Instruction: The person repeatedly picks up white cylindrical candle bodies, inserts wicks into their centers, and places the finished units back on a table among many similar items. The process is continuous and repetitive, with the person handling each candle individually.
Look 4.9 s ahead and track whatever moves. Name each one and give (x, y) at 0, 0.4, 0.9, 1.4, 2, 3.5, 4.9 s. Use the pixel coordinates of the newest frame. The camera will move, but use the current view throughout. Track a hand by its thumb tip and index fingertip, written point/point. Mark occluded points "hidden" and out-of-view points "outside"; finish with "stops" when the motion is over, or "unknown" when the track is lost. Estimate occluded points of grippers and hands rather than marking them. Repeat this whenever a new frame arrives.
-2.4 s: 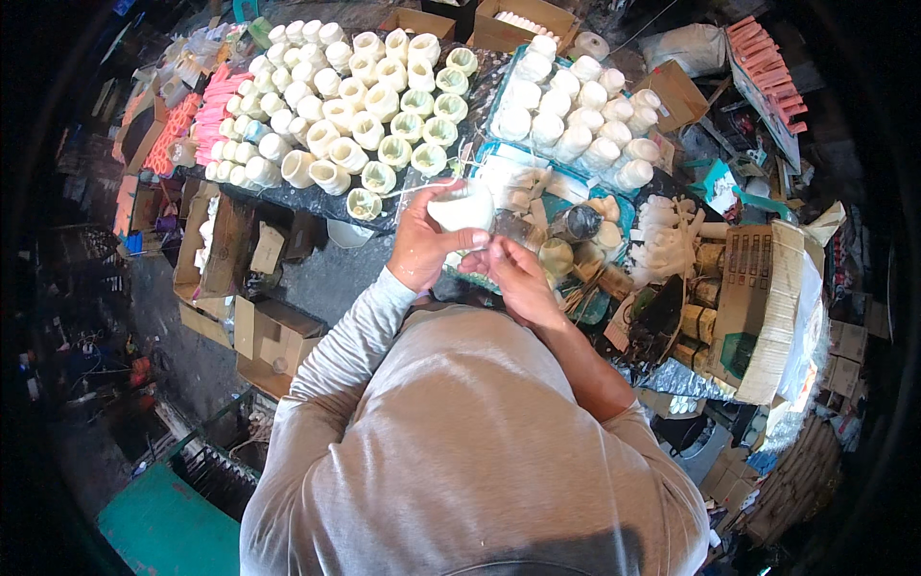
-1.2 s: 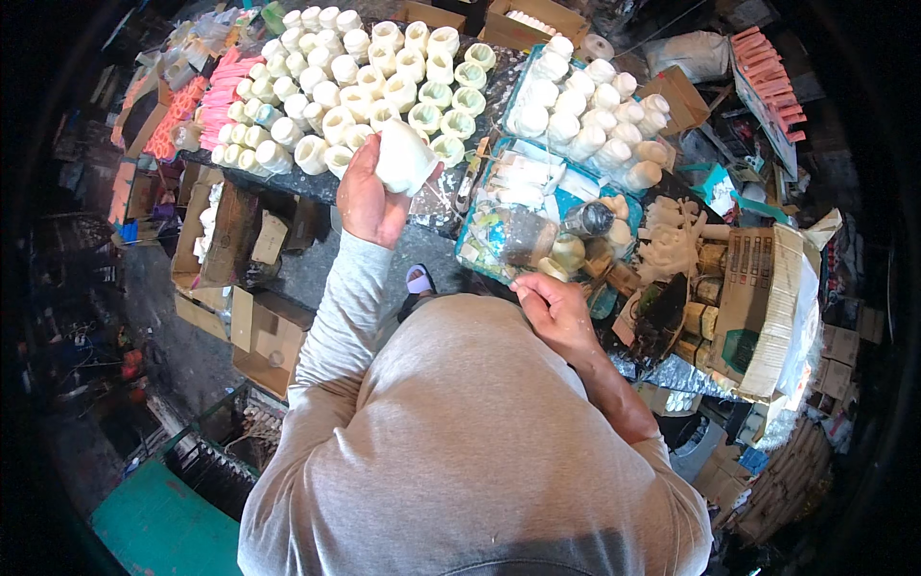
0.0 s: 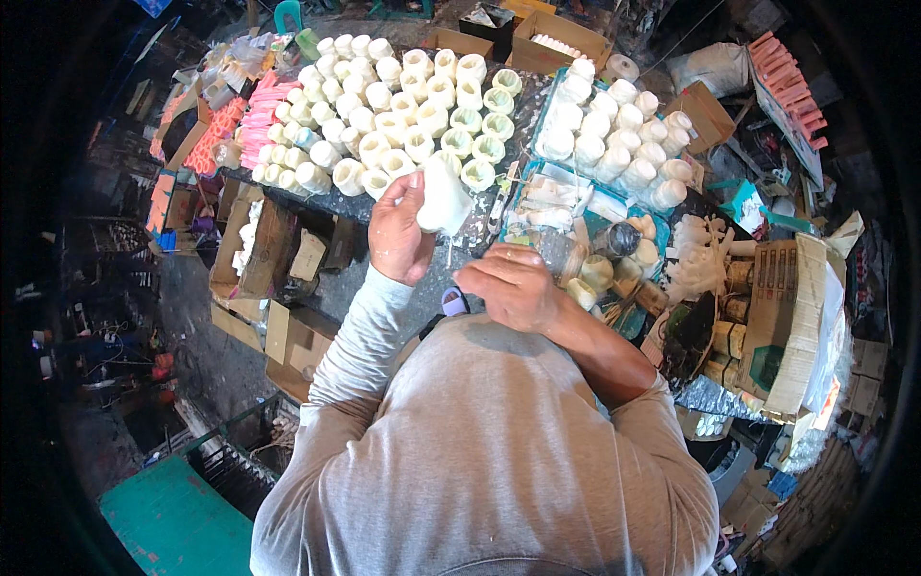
white cylindrical candle mold: (442, 196) (428, 179) (430, 156) (470, 239) (488, 229) (458, 259) (456, 251)
thin metal wicking needle: hidden (492, 235) (490, 201) (517, 176) hidden hidden hidden
white string wick: (450, 248) (469, 218) (471, 191) (430, 198) (488, 228) (460, 253) (458, 252)
left hand: (411, 174)/(429, 170) (386, 157)/(405, 150) (402, 146)/(416, 124) (423, 213)/(449, 207) (469, 208)/(489, 211) (463, 280)/(440, 258) (464, 272)/(438, 248)
right hand: (477, 283)/(464, 277) (510, 252)/(506, 242) (504, 219)/(502, 204) (513, 184)/(519, 179) (492, 268)/(494, 206) (478, 238)/(484, 232) (564, 250)/(571, 237)

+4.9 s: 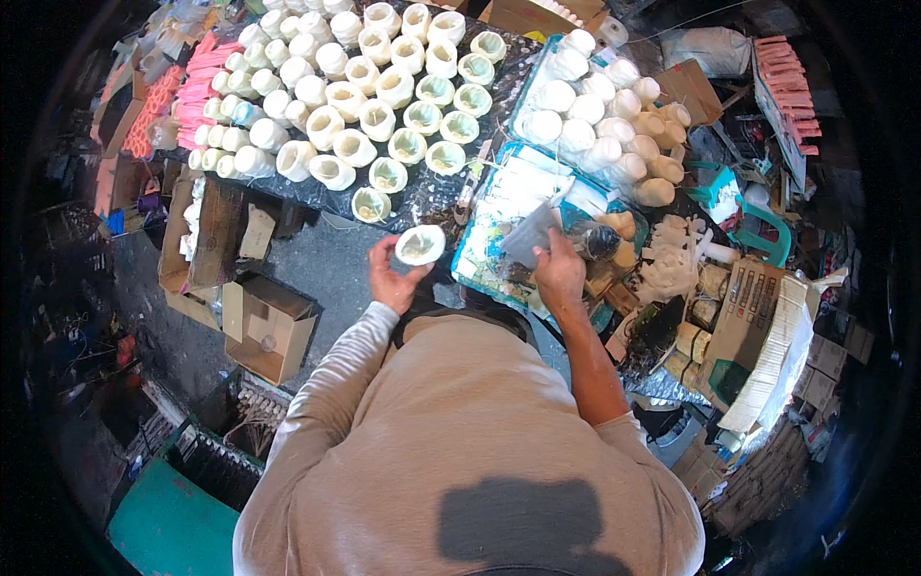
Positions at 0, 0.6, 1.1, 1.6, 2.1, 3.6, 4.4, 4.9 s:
white cylindrical candle mold: (419, 246) (429, 186) stops
white cylindrical candle mold: (569, 269) (569, 269) (569, 269) (569, 269) (569, 269) (569, 269) (569, 269) (550, 251)
thin metal wicking needle: hidden hidden hidden hidden (461, 214) (474, 260) (529, 312) (551, 310)
white string wick: (420, 243) (429, 192) hidden hidden hidden hidden hidden hidden
left hand: (426, 265)/(399, 238) (426, 223)/(405, 199) (397, 291)/(391, 284) (380, 337)/(371, 336) (408, 256)/(391, 242) (469, 255)/(468, 259) (538, 270)/(532, 260) (532, 263)/(534, 253)
right hand: (537, 248)/(546, 234) (477, 273)/(480, 260) (438, 214)/(440, 212) (430, 211)/(435, 201) (454, 216)/(466, 210) (476, 263)/(476, 267) (537, 303)/(531, 307) (555, 310)/(552, 308)

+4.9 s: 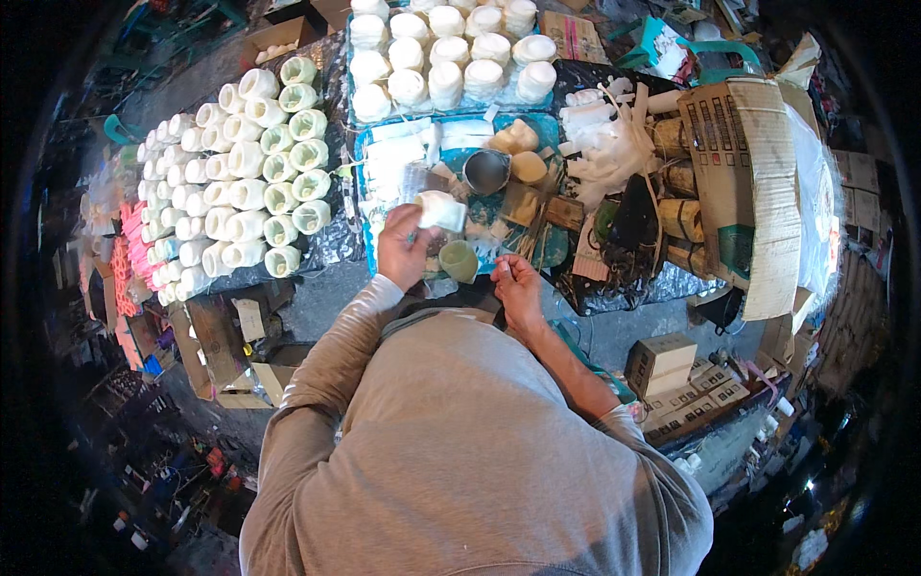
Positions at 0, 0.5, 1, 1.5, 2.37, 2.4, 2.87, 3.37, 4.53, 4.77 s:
white cylindrical candle mold: (440, 212) (405, 264) (344, 283) (297, 324) (324, 335) (324, 334) (332, 322) (332, 328) (316, 352) (319, 349)
thin metal wicking needle: (492, 264) (452, 274) (392, 290) (305, 314) hidden hidden hidden hidden hidden hidden
left hand: (433, 232)/(429, 221) (394, 257)/(397, 248) (381, 309)/(328, 248) (325, 321)/(292, 302) (336, 336)/(319, 311) (336, 335)/(319, 311) (353, 330)/(344, 317) (348, 334)/(343, 320) (351, 382)/(311, 306) (356, 371)/(313, 306)
right hand: (495, 261)/(493, 261) (400, 284)/(413, 247) (351, 315)/(347, 255) (334, 334)/(313, 317) (347, 338)/(345, 329) (348, 337)/(347, 329) (366, 337)/(371, 335) (383, 338)/(384, 333) (367, 350)/(354, 290) (391, 332)/(377, 287)

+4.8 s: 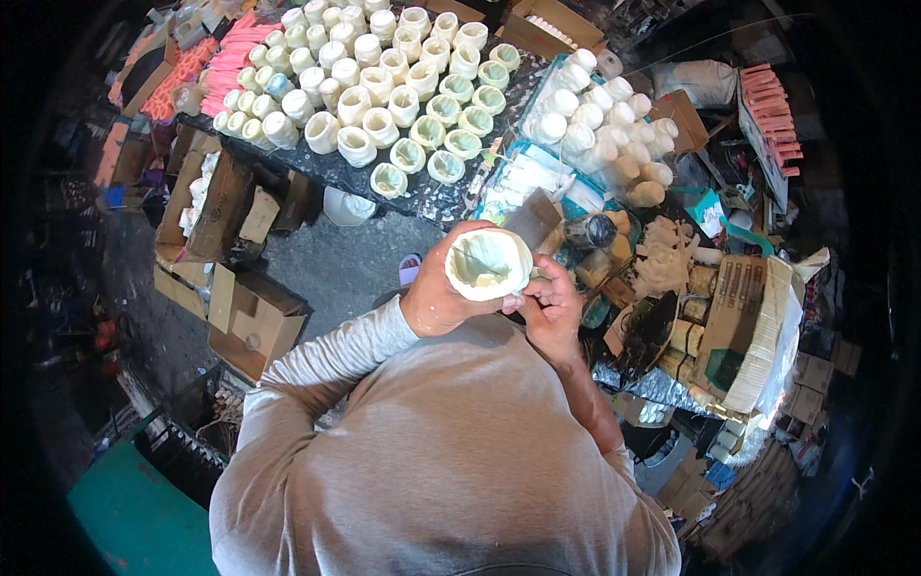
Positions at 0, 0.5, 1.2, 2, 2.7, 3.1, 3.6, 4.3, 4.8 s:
white cylindrical candle mold: (488, 265) (481, 251) (425, 299) (430, 303) (446, 275) (443, 274) (451, 270) (460, 251) (457, 253)
thin metal wicking needle: hidden hidden (437, 275) (432, 273) (447, 257) (448, 256) hidden hidden hidden
left hand: (510, 305)/(495, 229) (498, 288)/(486, 223) (431, 298)/(430, 276) (432, 289)/(430, 282) (448, 268)/(446, 264) (444, 264)/(442, 260) (440, 263)/(433, 264) (453, 240)/(445, 241) (454, 244)/(444, 244)
right hand: (512, 297)/(525, 254) (514, 279)/(514, 253) (447, 281)/(447, 278) (438, 282)/(446, 277) (458, 256)/(457, 253) (456, 250)/(454, 246) (513, 202)/(520, 202) (483, 236)/(486, 232) (474, 247)/(479, 247)

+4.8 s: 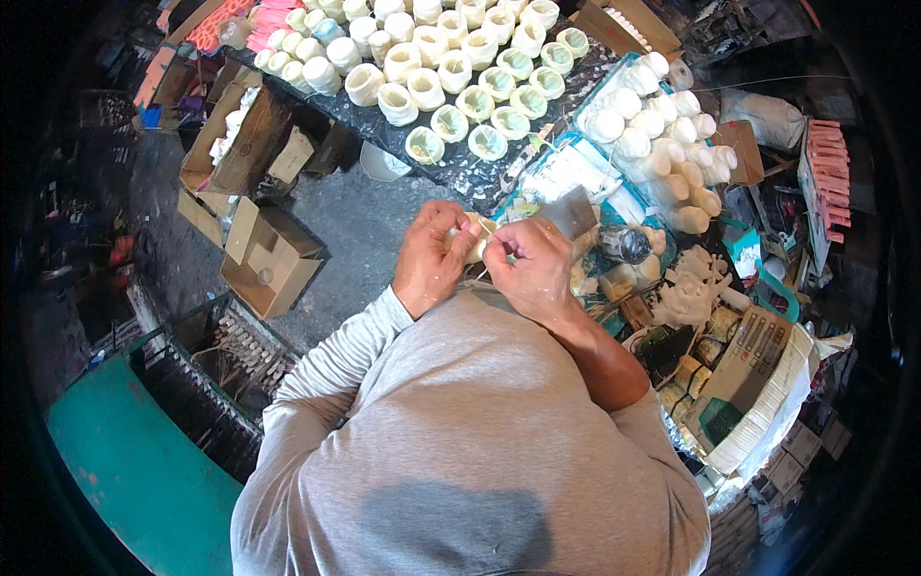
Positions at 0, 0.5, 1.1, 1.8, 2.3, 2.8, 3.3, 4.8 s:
white cylindrical candle mold: (476, 239) (480, 254) (475, 241) (408, 161) (337, 143) (388, 148) (427, 174) (510, 259)
thin metal wicking needle: hidden hidden hidden (459, 227) (464, 234) (439, 224) hidden hidden
white string wick: (481, 269) (484, 279) (480, 239) (449, 201) (400, 180) (430, 183) (467, 183) (528, 283)
left hand: (475, 230)/(466, 227) (475, 253)/(484, 234) (460, 256)/(480, 232) (443, 183)/(400, 139) (353, 140)/(344, 113) (417, 158)/(383, 122) (458, 192)/(427, 146) (495, 272)/(512, 217)
right hand: (495, 238)/(500, 239) (488, 242)/(485, 215) (527, 241)/(520, 231) (477, 235)/(466, 236) (494, 258)/(485, 251) (447, 225)/(436, 223) (470, 197)/(467, 194) (520, 254)/(512, 230)

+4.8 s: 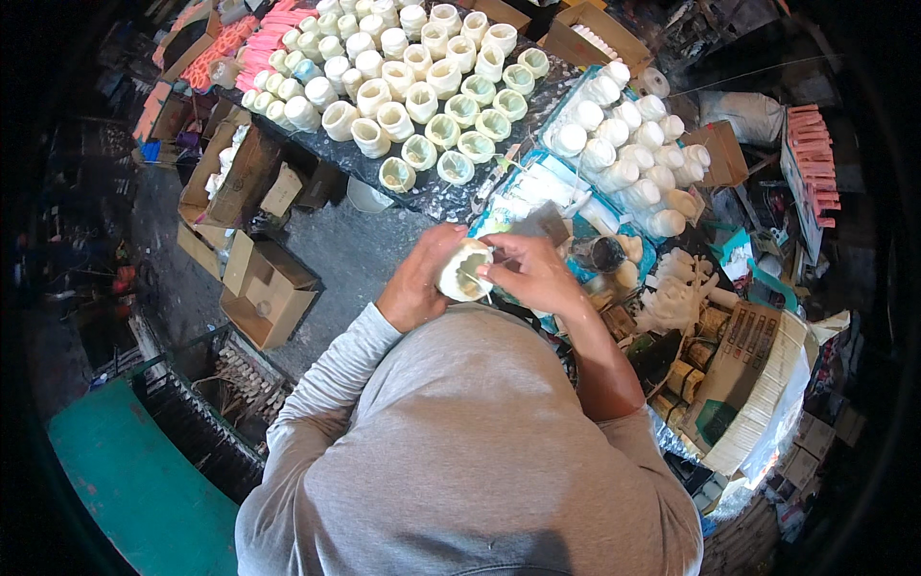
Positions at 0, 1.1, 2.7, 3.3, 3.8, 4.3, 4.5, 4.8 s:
white cylindrical candle mold: (466, 271) (436, 211) (434, 194) stops
white cylindrical candle mold: hidden hidden (547, 298) (500, 269) (453, 262) (533, 255) (535, 230) (541, 238)
white string wick: (485, 292) (438, 210) (434, 195) (434, 195) (434, 195) hidden hidden hidden
white string wick: hidden hidden hidden hidden (573, 198) (570, 234) (584, 265) (611, 273)
left hand: (461, 287)/(466, 231) (430, 221)/(427, 210) (522, 324)/(538, 317) (486, 267)/(488, 251) (457, 257)/(468, 248) (535, 257)/(551, 252) (542, 224)/(548, 221) (547, 238)/(549, 226)
right hand: (483, 268)/(475, 246) (453, 225)/(461, 217) (575, 344)/(568, 340) (530, 266)/(534, 266) (528, 191)/(529, 199) (552, 264)/(550, 270) (587, 298)/(586, 304) (602, 305)/(597, 313)

